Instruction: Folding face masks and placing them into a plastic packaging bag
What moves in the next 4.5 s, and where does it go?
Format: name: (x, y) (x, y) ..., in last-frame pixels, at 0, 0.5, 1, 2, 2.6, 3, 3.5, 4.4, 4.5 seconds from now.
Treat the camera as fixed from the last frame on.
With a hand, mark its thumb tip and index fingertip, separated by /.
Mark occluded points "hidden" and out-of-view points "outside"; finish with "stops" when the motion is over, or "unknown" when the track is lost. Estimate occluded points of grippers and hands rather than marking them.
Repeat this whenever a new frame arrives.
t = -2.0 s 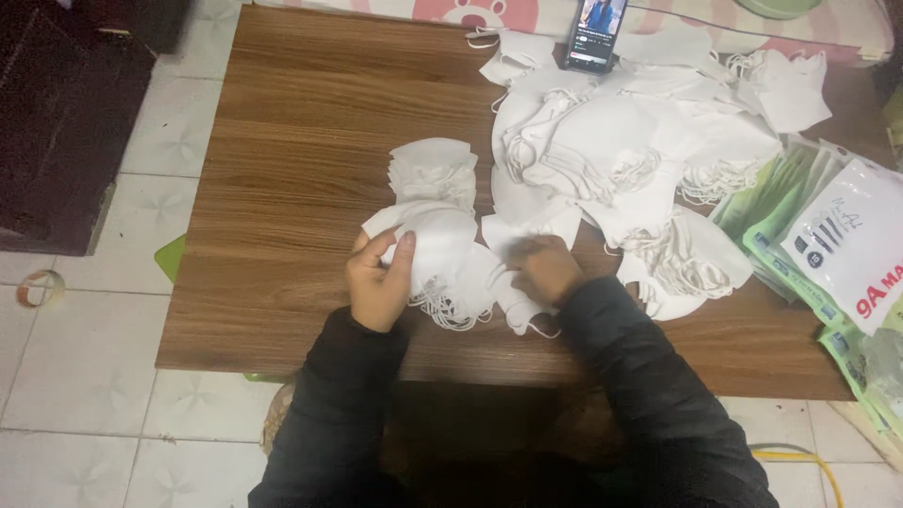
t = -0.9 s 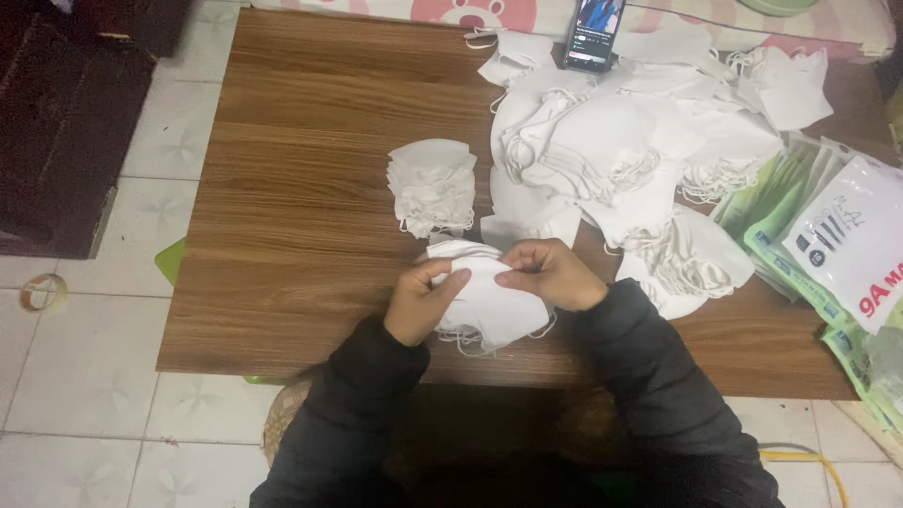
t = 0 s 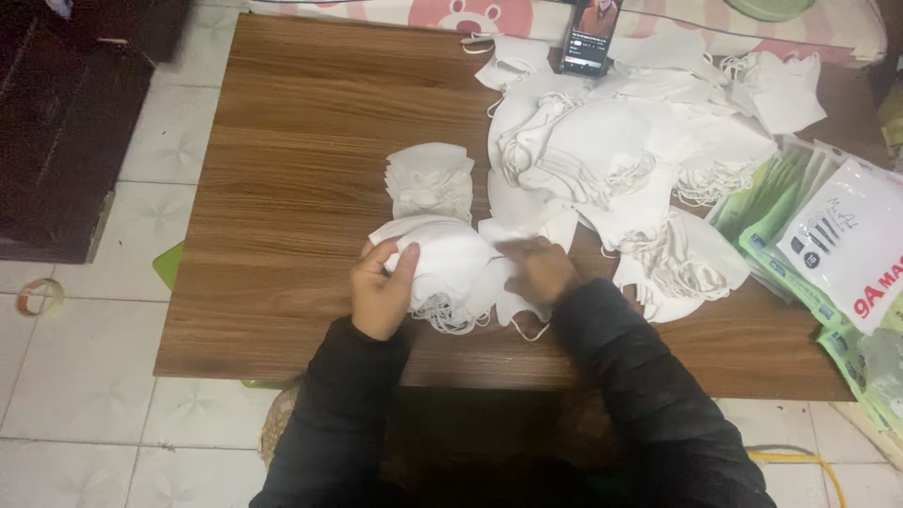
stack of folded white masks: (435, 254) (432, 254) (472, 289) (430, 252) (461, 276) (468, 286) (463, 276) (457, 273) (457, 271)
white face mask: (516, 289) (535, 294) (502, 303) hidden hidden hidden hidden hidden hidden
white face mask: hidden hidden hidden (528, 283) (539, 287) (555, 251) (533, 272) (509, 270) (526, 263)
left hand: (414, 245)/(416, 242) (420, 249)/(421, 245) (465, 274)/(466, 268) (406, 243)/(401, 239) (438, 259)/(435, 256) (455, 265)/(451, 260) (444, 255)/(441, 249) (430, 253)/(437, 245) (424, 252)/(432, 242)
right hand: (505, 285)/(497, 249) (528, 267)/(528, 263) (494, 282)/(496, 278) (521, 278)/(517, 252) (524, 274)/(518, 254) (555, 242)/(561, 199) (551, 216)/(554, 210) (523, 237)/(526, 215) (554, 228)/(549, 205)

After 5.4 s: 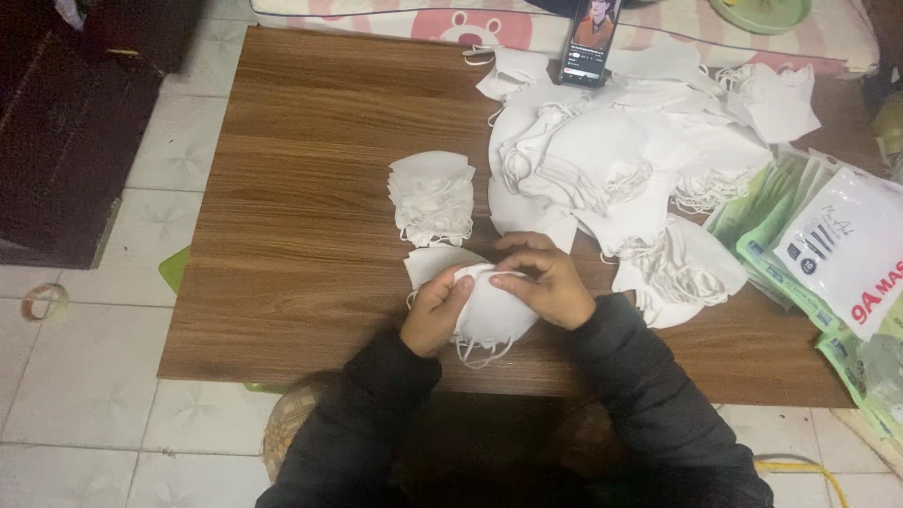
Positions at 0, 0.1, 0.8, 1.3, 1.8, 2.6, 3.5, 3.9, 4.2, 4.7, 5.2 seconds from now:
stack of folded white masks: (488, 305) (488, 306) (377, 244) (344, 241) (394, 251) (446, 275) (493, 307) (489, 301) (489, 300) (482, 296) (483, 305)
small pile of white masks: (430, 268) (430, 268) (430, 268) (444, 303) (531, 290) (604, 268) stops
white face mask: hidden hidden hidden hidden hidden (573, 244) (501, 309) hidden hidden hidden hidden
white face mask: hidden hidden hidden hidden hidden hidden (598, 254) (598, 254) (566, 255) (571, 240) (515, 297)
left hand: (469, 278)/(482, 264) (470, 279)/(484, 266) (347, 234)/(340, 231) (307, 234)/(307, 226) (355, 238)/(353, 231) (415, 253)/(414, 240) (474, 281)/(476, 265) (468, 278)/(469, 263) (465, 275)/(466, 260) (457, 270)/(459, 258) (465, 273)/(469, 261)
right hand: (493, 279)/(497, 272) (488, 281)/(494, 274) (487, 259)/(494, 252) (448, 306)/(471, 252) (541, 289)/(555, 252) (590, 239)/(591, 231) (503, 287)/(506, 283) (519, 265)/(524, 258) (573, 256)/(597, 220) (577, 238)/(584, 233) (507, 283)/(511, 279)

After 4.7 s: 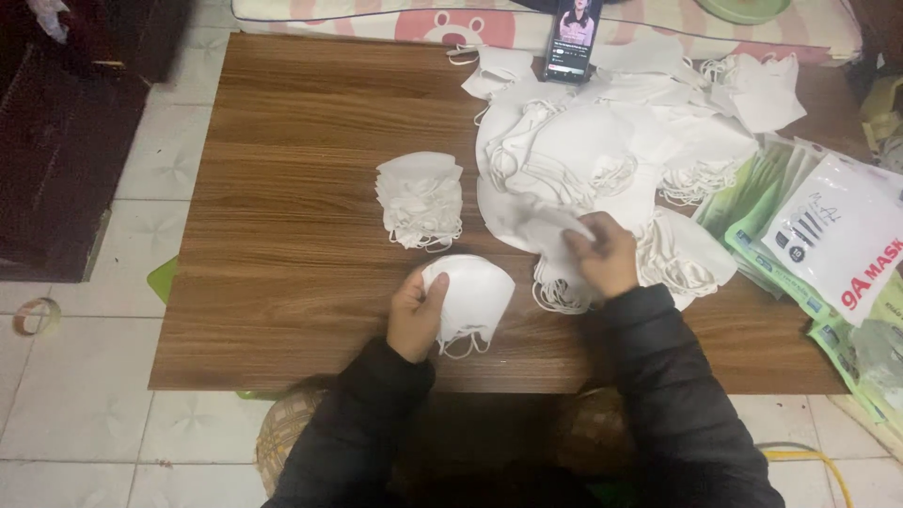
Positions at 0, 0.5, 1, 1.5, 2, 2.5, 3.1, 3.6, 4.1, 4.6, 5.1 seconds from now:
stack of folded white masks: (470, 296) (471, 305) (481, 309) (478, 298) (478, 297) (479, 297) (478, 297) (478, 296) (474, 296) (473, 302) (481, 311)
white face mask: (556, 237) (501, 296) (492, 307) hidden hidden hidden hidden hidden hidden hidden hidden
white face mask: hidden (581, 253) (581, 253) (581, 253) (581, 253) (581, 253) (576, 250) (577, 249) (583, 230) (518, 297) (502, 309)
left hand: (444, 271)/(446, 259) (452, 274)/(456, 261) (464, 284)/(465, 271) (453, 276)/(455, 262) (452, 276)/(454, 261) (455, 276)/(458, 264) (452, 276)/(454, 264) (452, 276)/(455, 263) (451, 274)/(452, 262) (457, 278)/(458, 266) (467, 286)/(468, 277)
right hand: (564, 235)/(570, 229) (493, 283)/(498, 279) (484, 294)/(488, 288) (573, 260)/(586, 238) (579, 255)/(596, 225) (582, 255)/(596, 232) (587, 247)/(594, 233) (596, 245)/(595, 235) (591, 224)/(596, 221) (516, 277)/(518, 267) (497, 290)/(500, 280)

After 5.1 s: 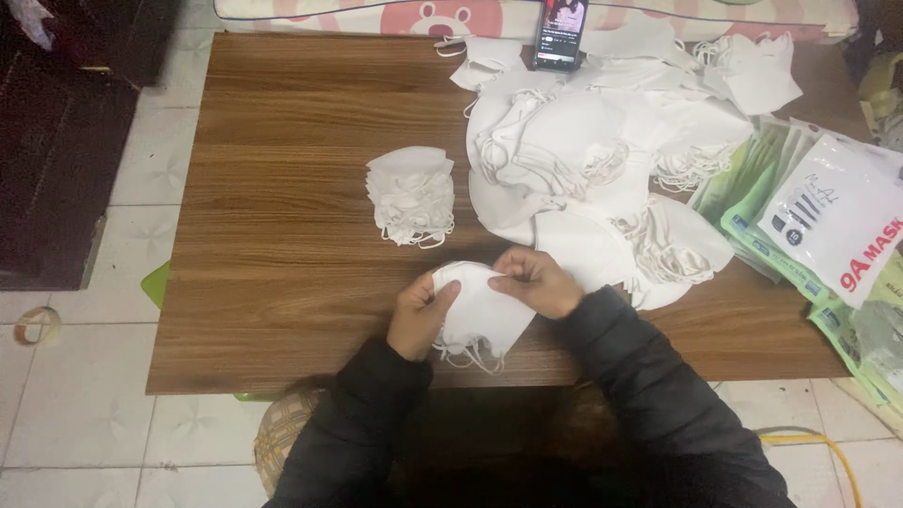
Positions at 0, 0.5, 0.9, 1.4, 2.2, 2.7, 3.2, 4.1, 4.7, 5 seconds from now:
stack of folded white masks: (476, 308) (477, 300) (474, 298) (477, 304) (454, 298) (466, 298) (470, 282) (467, 288) (471, 303) (482, 322)
white face mask: (584, 244) (566, 245) (562, 228) (496, 296) hidden hidden hidden hidden hidden hidden
left hand: (460, 283)/(461, 273) (450, 277)/(452, 265) (448, 274)/(448, 263) (460, 280)/(461, 270) (426, 276)/(414, 249) (420, 263)/(430, 255) (424, 256)/(438, 257) (421, 256)/(436, 262) (446, 273)/(443, 261) (466, 296)/(439, 241)
right hand: (491, 286)/(493, 276) (571, 248)/(589, 220) (573, 228)/(578, 216) (495, 283)/(496, 275) (478, 327)/(459, 271) (480, 305)/(483, 291) (462, 302)/(477, 272) (470, 304)/(480, 288) (525, 256)/(502, 248) (483, 317)/(476, 296)

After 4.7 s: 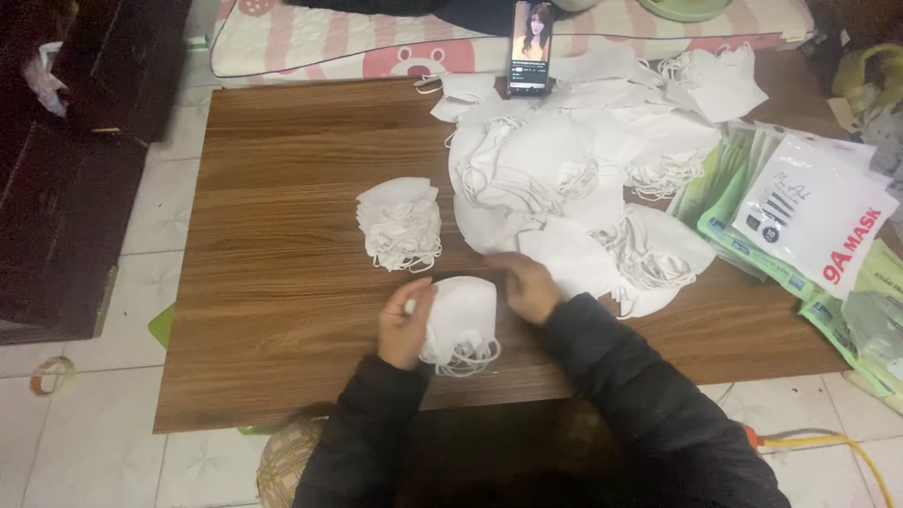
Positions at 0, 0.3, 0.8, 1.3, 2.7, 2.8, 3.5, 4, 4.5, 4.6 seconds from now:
stack of folded white masks: (460, 317) (471, 335) (454, 307) (445, 316) (444, 325) stops
left hand: (434, 290)/(431, 279) (453, 311)/(425, 260) (417, 279)/(430, 271) (397, 282)/(425, 285) (413, 282)/(427, 298) stops
right hand: (510, 269)/(487, 263) (471, 330)/(464, 311) (456, 306)/(467, 286) (448, 319)/(456, 302) (464, 308)/(457, 294) (465, 307)/(457, 294) (464, 302)/(457, 280) (464, 309)/(455, 293) stops

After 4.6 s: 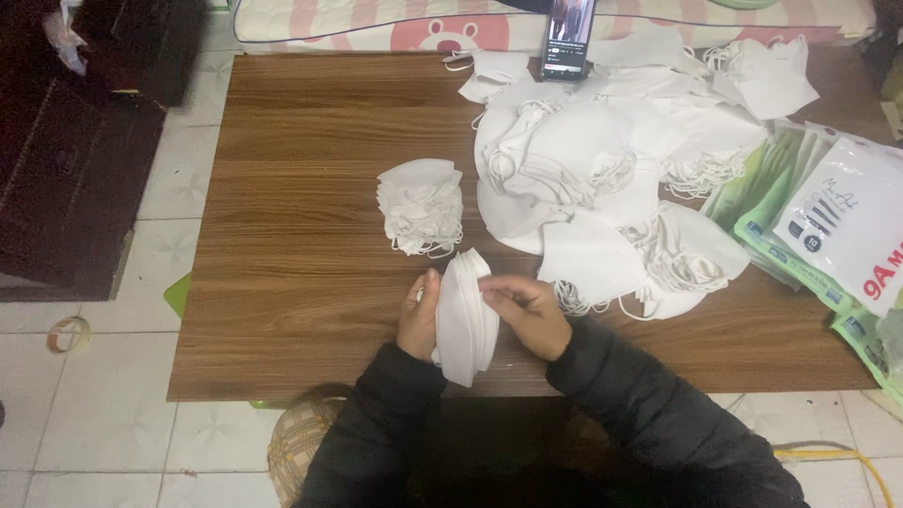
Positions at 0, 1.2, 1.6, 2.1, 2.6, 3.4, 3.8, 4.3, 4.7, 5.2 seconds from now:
right hand: (487, 295)/(476, 283) (481, 304)/(475, 280) (480, 300)/(481, 254) (480, 302)/(474, 281) (488, 294)/(479, 283) (480, 300)/(474, 265) (490, 290)/(481, 279) (479, 298)/(479, 258) (483, 294)/(475, 269) (482, 296)/(479, 256)

